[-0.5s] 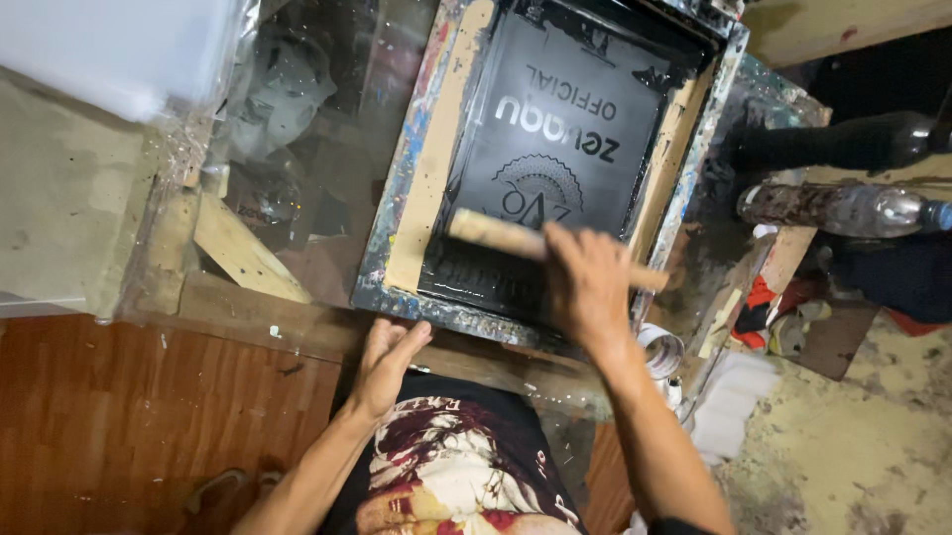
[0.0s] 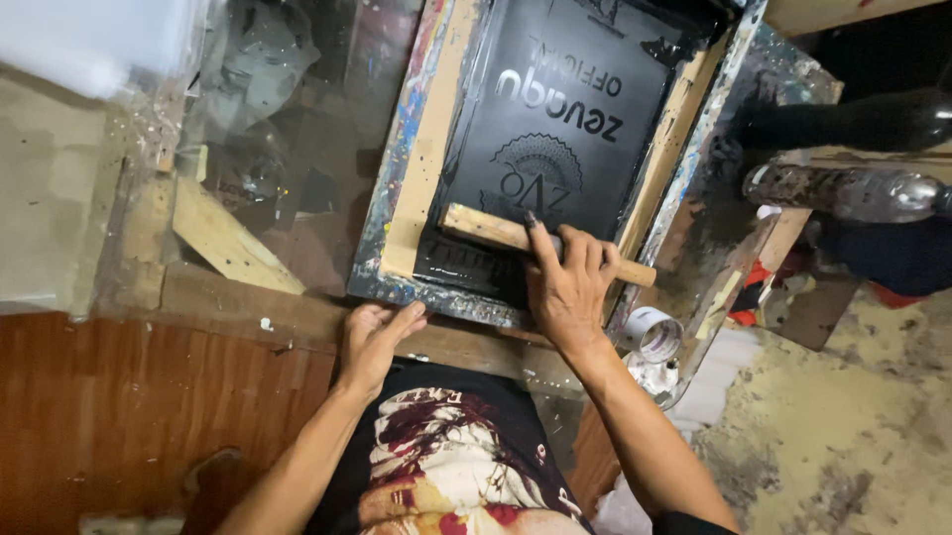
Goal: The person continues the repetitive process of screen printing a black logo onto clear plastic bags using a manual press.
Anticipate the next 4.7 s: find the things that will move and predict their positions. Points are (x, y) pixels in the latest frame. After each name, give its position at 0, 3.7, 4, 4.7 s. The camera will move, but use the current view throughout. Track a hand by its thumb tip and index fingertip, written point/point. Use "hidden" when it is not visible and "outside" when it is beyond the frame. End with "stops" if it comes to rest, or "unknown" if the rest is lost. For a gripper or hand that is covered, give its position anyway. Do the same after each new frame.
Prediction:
wooden squeegee: (544, 248) hidden (739, 282) (557, 265)
paint-stained screen printing frame: (553, 149) hidden (629, 133) (563, 137)
left hand: (421, 315)/(416, 310) (36, 82)/(41, 85) (346, 310)/(319, 256) (448, 354)/(425, 347)

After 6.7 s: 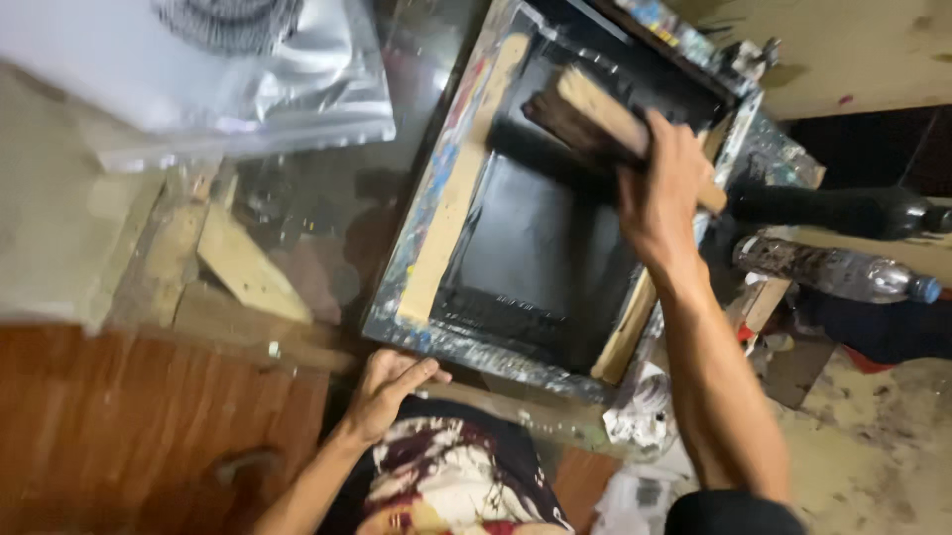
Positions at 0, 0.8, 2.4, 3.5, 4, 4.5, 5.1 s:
wooden squeegee: (625, 137) hidden hidden outside outside outside outside
paint-stained screen printing frame: (562, 201) hidden hidden (777, 222) (778, 199) (914, 246) (896, 248)
clear plastic bag: hidden (546, 244) (564, 359) (117, 226) stops
clear plastic bag: hidden hidden hidden (582, 351) (586, 324) (572, 323) (577, 331)
left hand: (437, 370)/(451, 389) (433, 319)/(399, 271) (457, 347)/(472, 335) outside (479, 214)/(471, 182) (439, 142)/(449, 146) (421, 176)/(412, 186)

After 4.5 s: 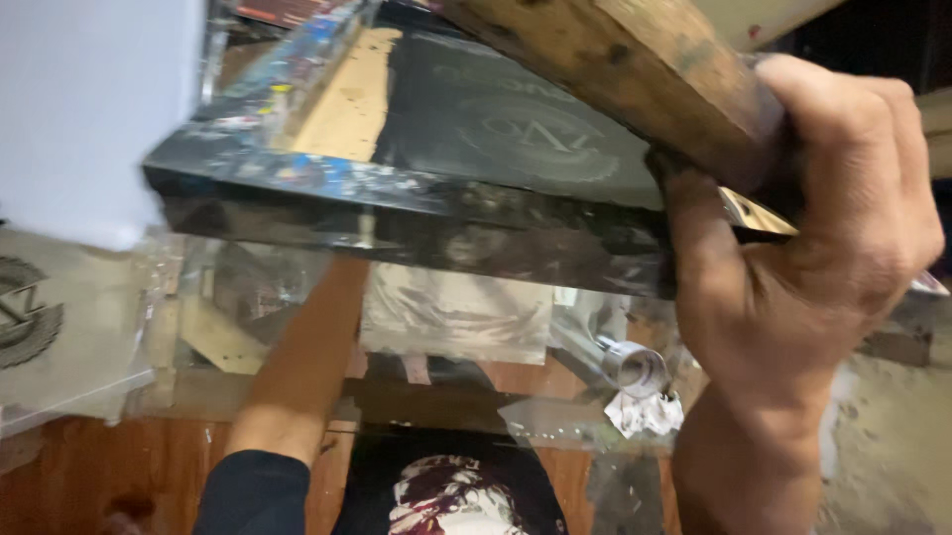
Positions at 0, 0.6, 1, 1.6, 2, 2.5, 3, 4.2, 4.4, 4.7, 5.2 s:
wooden squeegee: (625, 74) (650, 101) (673, 117) (684, 140) (690, 155) (595, 167) (537, 312) (494, 107) (488, 216) (488, 321) (479, 319)
paint-stained screen printing frame: (498, 134) (506, 141) (512, 147) (508, 152) (507, 158) (498, 173) (500, 196) (484, 201) (485, 207) (492, 210) (496, 204)
clear plastic bag: (455, 312) (461, 318) (462, 323) (464, 326) (474, 323) (471, 336) hidden hidden hidden hidden hidden
left hand: (355, 197)/(361, 197) (346, 230)/(343, 240) (347, 200)/(329, 206) (352, 232)/(367, 229) (398, 235)/(423, 225) (371, 254)/(416, 244) (346, 367)/(385, 320) (402, 404)/(395, 408) (401, 400)/(389, 409) (403, 396)/(397, 396) (406, 382)/(406, 380)
right hand: (690, 156)/(756, 90) (696, 165)/(751, 105) (696, 190)/(748, 136) (711, 203)/(762, 153) (708, 215)/(753, 167) (679, 241)/(718, 196) (585, 357)/(613, 303) (507, 137)/(494, 103) (493, 226)/(488, 211) (498, 345)/(486, 318) (484, 339)/(469, 305)

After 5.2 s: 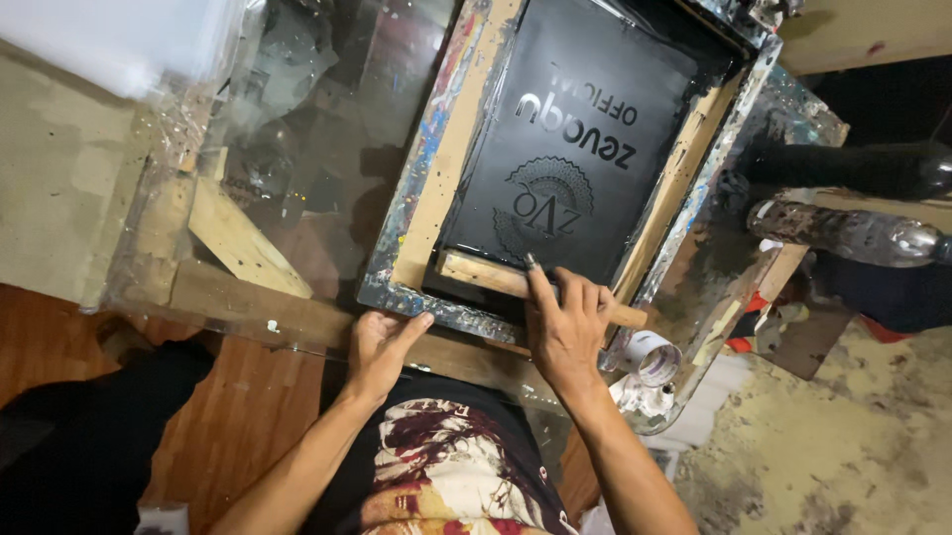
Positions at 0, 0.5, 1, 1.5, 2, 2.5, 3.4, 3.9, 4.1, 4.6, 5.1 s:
wooden squeegee: (538, 290) (580, 180) (645, 48) (760, 339) outside outside (866, 305) (632, 354) (603, 336) (584, 328) (566, 352)
paint-stained screen printing frame: (573, 163) (576, 163) (569, 154) (644, 169) (742, 146) (740, 174) (750, 243) (594, 193) (565, 172) (563, 167) (569, 174)
clear plastic bag: hidden hidden hidden hidden (536, 237) (549, 243) (243, 247) hidden hidden hidden hidden
left hand: (430, 330)/(426, 325) (434, 336)/(432, 345) (438, 351)/(390, 383) (500, 450)/(498, 359) (440, 314)/(405, 267) (438, 296)/(450, 278) (157, 340)/(16, 346) (478, 383)/(468, 357) (456, 350)/(453, 339) (452, 332)/(454, 327) (452, 339)/(474, 334)
right hand: (534, 310)/(535, 275) (577, 214)/(589, 160) (642, 101)/(664, 29) (775, 388)/(857, 397) outside outside (908, 396)/outside (643, 390)/(657, 360) (619, 375)/(623, 345) (592, 358)/(598, 339) (568, 377)/(567, 356)

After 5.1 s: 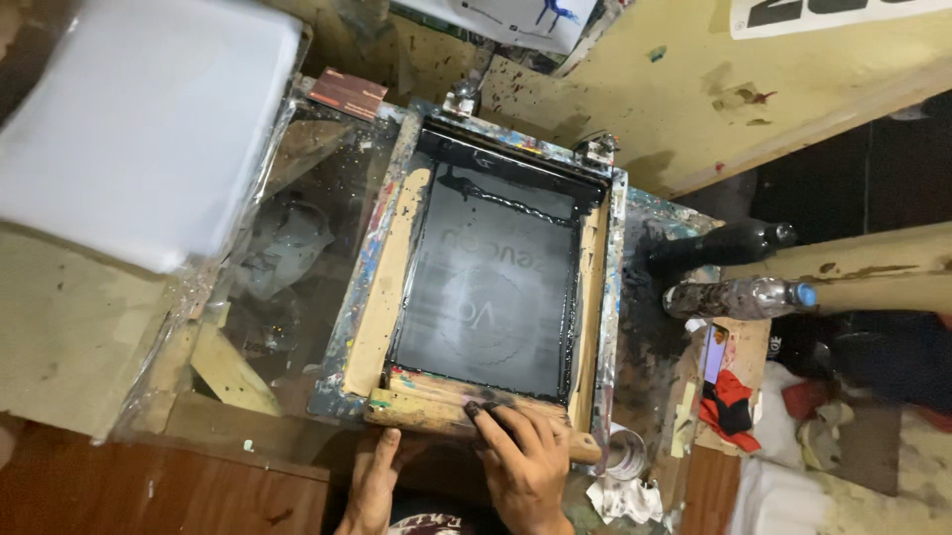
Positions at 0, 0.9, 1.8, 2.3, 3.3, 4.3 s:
wooden squeegee: (479, 418) (546, 274) (503, 261) (496, 373) (496, 169) (563, 376)
paint-stained screen printing frame: (479, 282) (474, 290) (483, 277) (486, 275) (445, 295) (486, 305)
left hand: (397, 433)/(425, 431) (401, 441)/(381, 465) (411, 452)/(401, 457) (414, 451)/(416, 429) (392, 450)/(407, 455) (419, 449)/(434, 412)
right hand: (486, 441)/(479, 420) (562, 308)/(572, 274) (520, 294)/(506, 255) (510, 408)/(504, 369) (515, 201)/(508, 161) (595, 421)/(620, 390)

